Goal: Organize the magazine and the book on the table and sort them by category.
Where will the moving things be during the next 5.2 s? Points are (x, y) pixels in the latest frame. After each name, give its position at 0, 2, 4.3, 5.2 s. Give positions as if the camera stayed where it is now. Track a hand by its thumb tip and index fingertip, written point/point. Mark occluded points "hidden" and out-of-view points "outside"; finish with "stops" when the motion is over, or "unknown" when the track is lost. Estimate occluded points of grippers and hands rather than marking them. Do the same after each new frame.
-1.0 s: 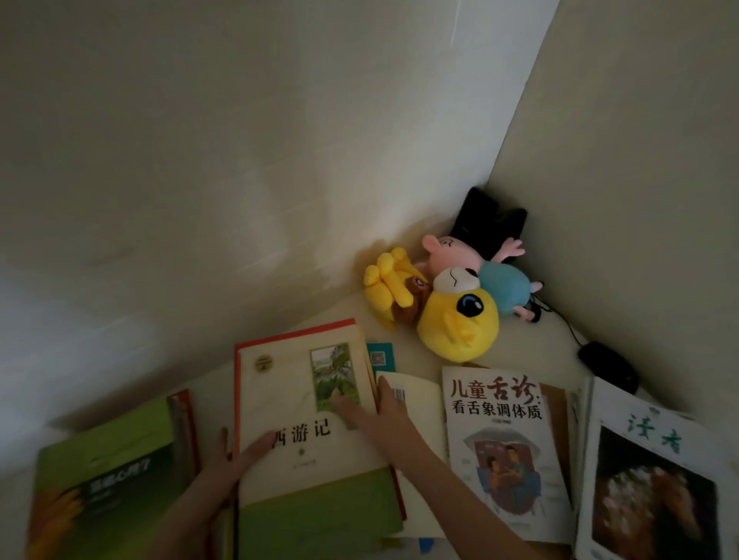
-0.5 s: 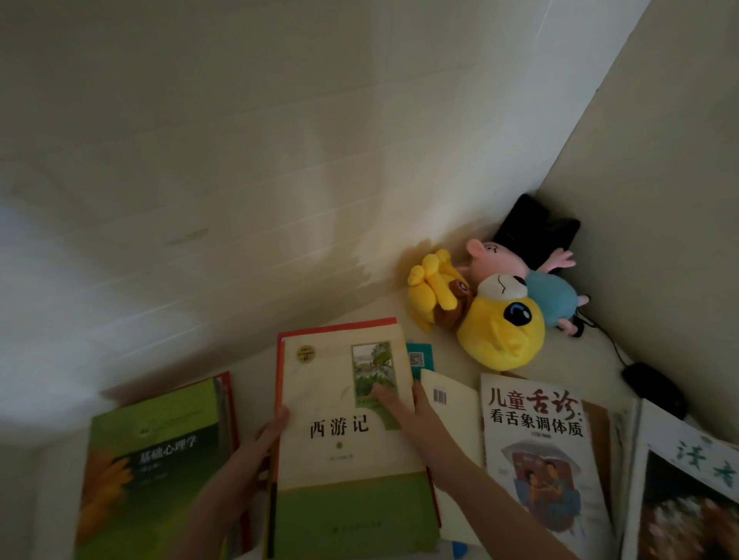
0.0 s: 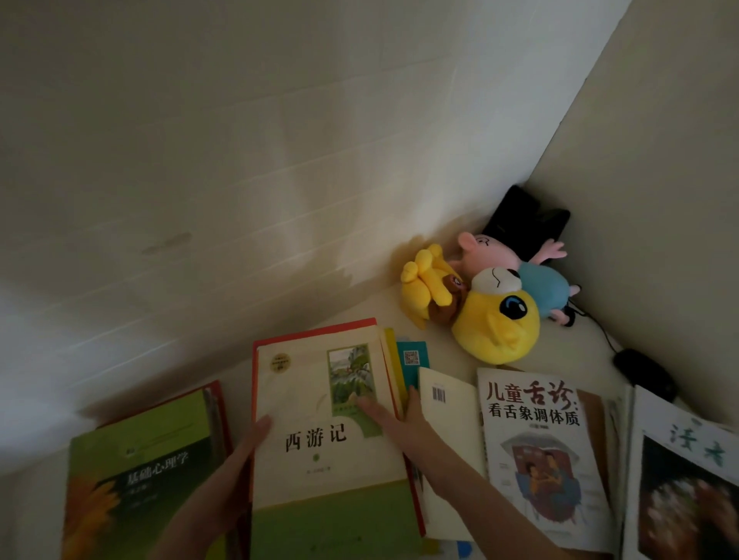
stack of books topped by Journey to the West: (329, 450) (106, 525) (93, 555) (93, 555)
pair of blue and teal exam books: (412, 358) (358, 458) (452, 402) (391, 371)
left hand: (275, 421)/(285, 427) (83, 463)/(47, 425) (401, 528)/(411, 460) (335, 425)/(314, 383)
right hand: (365, 398)/(405, 380) (310, 450)/(328, 403) (457, 266)/(456, 254) (432, 431)/(421, 389)

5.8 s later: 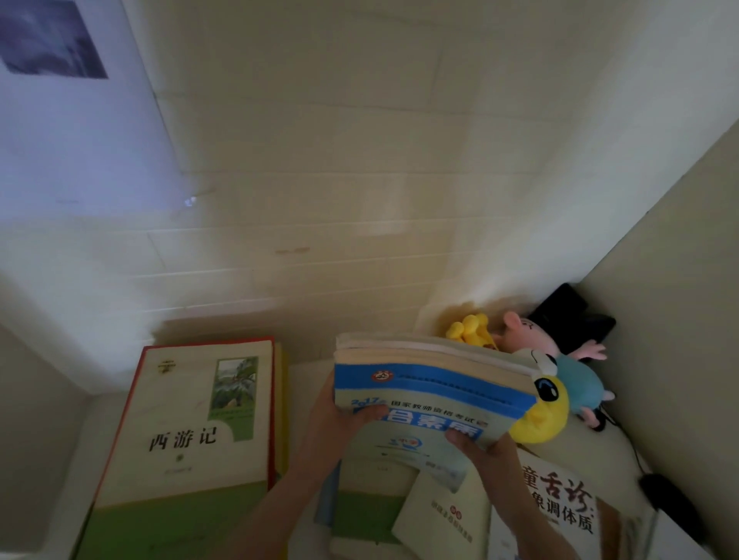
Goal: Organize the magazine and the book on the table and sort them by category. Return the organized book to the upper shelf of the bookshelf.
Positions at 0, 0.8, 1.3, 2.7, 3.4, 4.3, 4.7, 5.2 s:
pair of blue and teal exam books: (425, 410) (421, 428) (447, 360) hidden hidden hidden hidden hidden
left hand: (381, 414)/(367, 383) (391, 428)/(364, 393) (378, 339)/(348, 307) unknown
right hand: (441, 438)/(454, 409) (440, 463)/(469, 410) (473, 374)/(484, 328) unknown

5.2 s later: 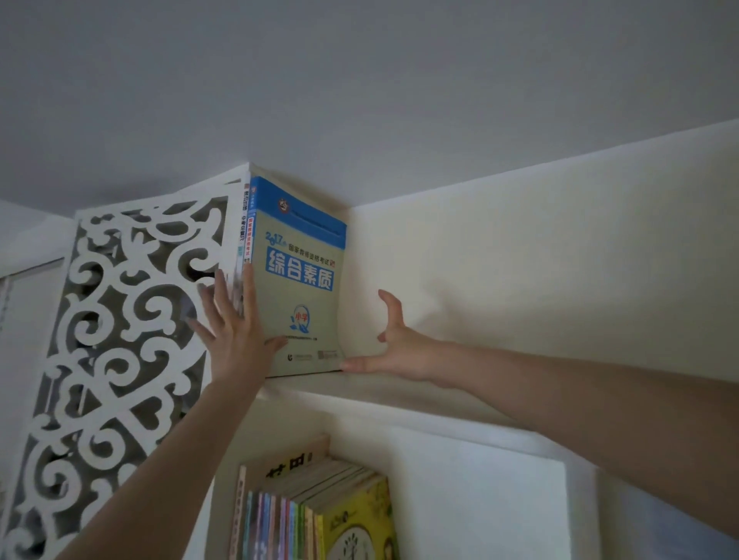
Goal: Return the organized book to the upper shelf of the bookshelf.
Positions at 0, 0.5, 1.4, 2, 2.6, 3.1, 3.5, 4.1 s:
pair of blue and teal exam books: (294, 283) (316, 284) hidden hidden hidden hidden hidden hidden
left hand: (289, 336)/(243, 263) (557, 320)/(578, 289) unknown
right hand: (340, 362)/(382, 291) (541, 401)/(548, 259) unknown

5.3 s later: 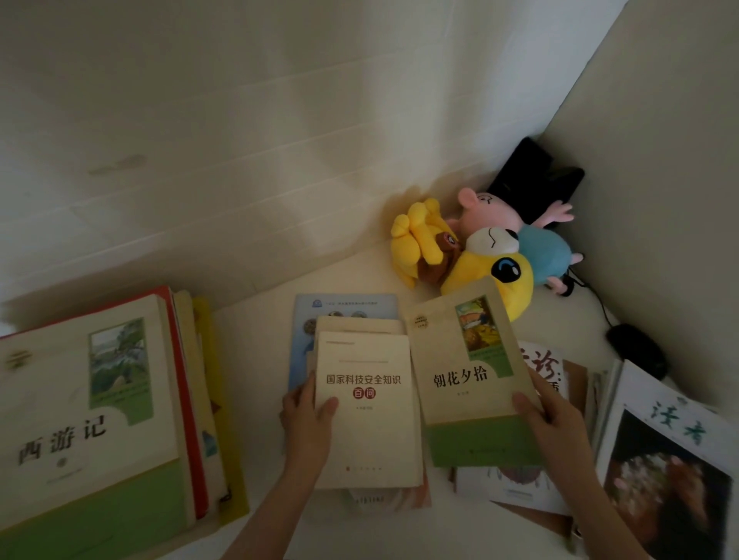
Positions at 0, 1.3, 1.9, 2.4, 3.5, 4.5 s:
small cream book with red title: (367, 408) (309, 356) (353, 422) (367, 443) (290, 383) (278, 368)
cream and green book Dawn Blossoms Plucked at Dusk: (471, 375) (477, 369) (483, 364) (471, 372) (452, 394) (465, 403)
worn beige paperback: (360, 327) (264, 264) (342, 335) (354, 350) (261, 280) (240, 255)
orange and white textbook: (375, 500) (375, 500) (375, 500) (435, 483) (254, 466) (226, 466)
blue book with umbrella cover: (341, 312) (341, 312) (341, 312) (341, 312) (360, 374) (355, 370)
left hand: (333, 399)/(318, 369) (276, 329)/(257, 315) (321, 399)/(309, 387) (349, 424)/(326, 406) (279, 351)/(250, 331) (264, 335)/(237, 315)
right hand: (516, 396)/(519, 363) (522, 391)/(531, 358) (526, 388)/(537, 355) (513, 396)/(518, 364) (363, 423)/(381, 393) (346, 413)/(358, 408)

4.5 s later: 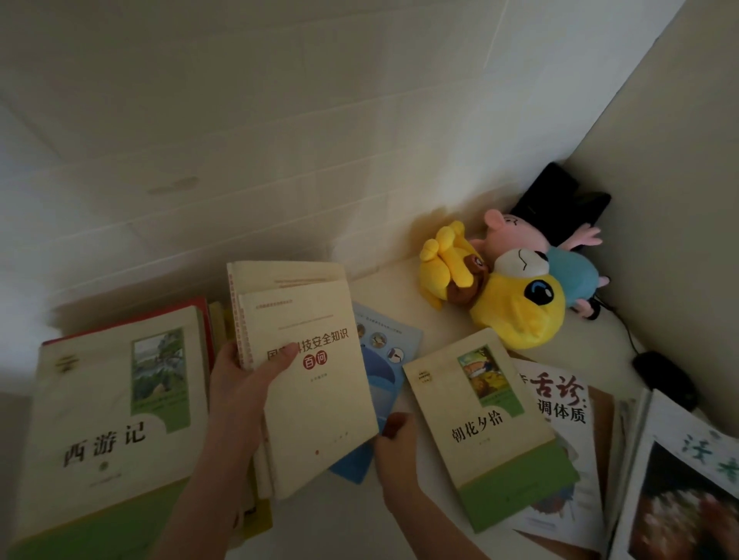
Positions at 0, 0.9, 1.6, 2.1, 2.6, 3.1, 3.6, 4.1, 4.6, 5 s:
small cream book with red title: (309, 383) (311, 355) (332, 381) (327, 388) (323, 390) (370, 393) (406, 408) (428, 422) (417, 422) (348, 404)
cream and green book Dawn Blossoms Plucked at Dusk: (487, 427) (487, 427) (504, 439) (541, 367) (422, 409) (444, 400) (507, 386) (527, 383) (539, 365) (502, 387)
worn beige paperback: (286, 274) (267, 246) (300, 274) (296, 278) (294, 280) (345, 275) (383, 305) (407, 334) (397, 332) (311, 313)
orange and white textbook: (263, 479) (267, 465) hidden hidden hidden hidden hidden (479, 408) (474, 410) (412, 397)
blue book with umbrella cover: (379, 387) (389, 397) (430, 407) stops
left hand: (297, 350)/(272, 329) (279, 326)/(270, 308) (307, 347)/(299, 329) (303, 350)/(295, 337) (300, 352)/(291, 336) (342, 357)/(340, 340) (374, 374)/(373, 360) (405, 389)/(372, 359) (391, 395)/(373, 369) (325, 374)/(293, 345)
right hand: (368, 430)/(381, 426) (398, 404)/(392, 370) (490, 418)/(512, 412) (566, 343)/(564, 304) (442, 409)/(456, 391) (450, 402)/(452, 396) (527, 376)/(519, 357) (556, 378)/(552, 362) (583, 358)/(574, 342) (537, 375)/(528, 361)

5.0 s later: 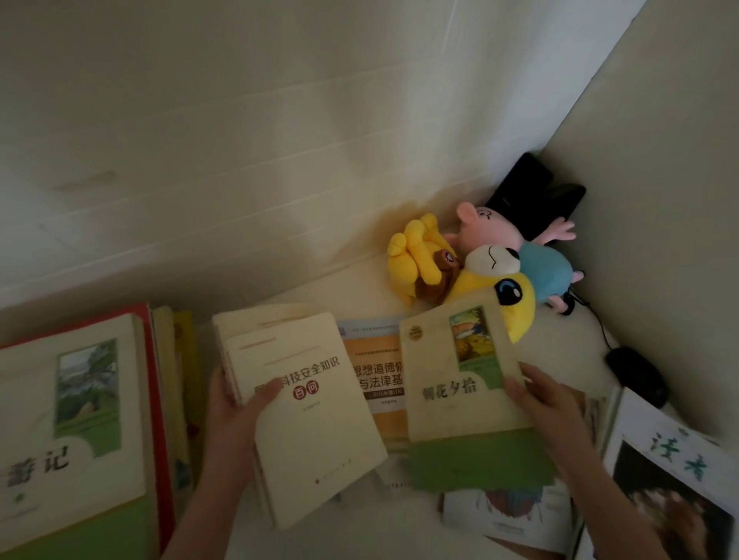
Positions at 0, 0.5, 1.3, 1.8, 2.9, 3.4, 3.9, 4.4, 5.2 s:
small cream book with red title: (306, 413) (287, 415) (307, 406) (378, 412) (320, 413) (265, 395) (367, 424) (371, 420) (365, 415)
cream and green book Dawn Blossoms Plucked at Dusk: (468, 393) (394, 413) (423, 401) (526, 337) (420, 400) (380, 409) (369, 332) stops
worn beige paperback: (266, 318) (246, 307) (270, 306) (348, 320) (338, 332) hidden hidden hidden (369, 316)
blue book with umbrella cover: (367, 327) (367, 327) (367, 327) (367, 327) (367, 327) (367, 327) (367, 327) (419, 356) (379, 299)
left hand: (281, 383)/(248, 351) (260, 380)/(227, 344) (278, 373)/(251, 341) (348, 381)/(334, 359) (307, 390)/(281, 377) (236, 371)/(230, 343) (331, 399)/(331, 377) (346, 383)/(303, 379) (352, 392)/(321, 365)
right hand: (504, 378)/(496, 363) (421, 415)/(442, 393) (437, 396)/(456, 382) (545, 339)/(582, 318) (437, 406)/(457, 386) (401, 409)/(419, 388) (405, 398)/(408, 382) (384, 409)/(431, 380) (401, 395)/(412, 352)

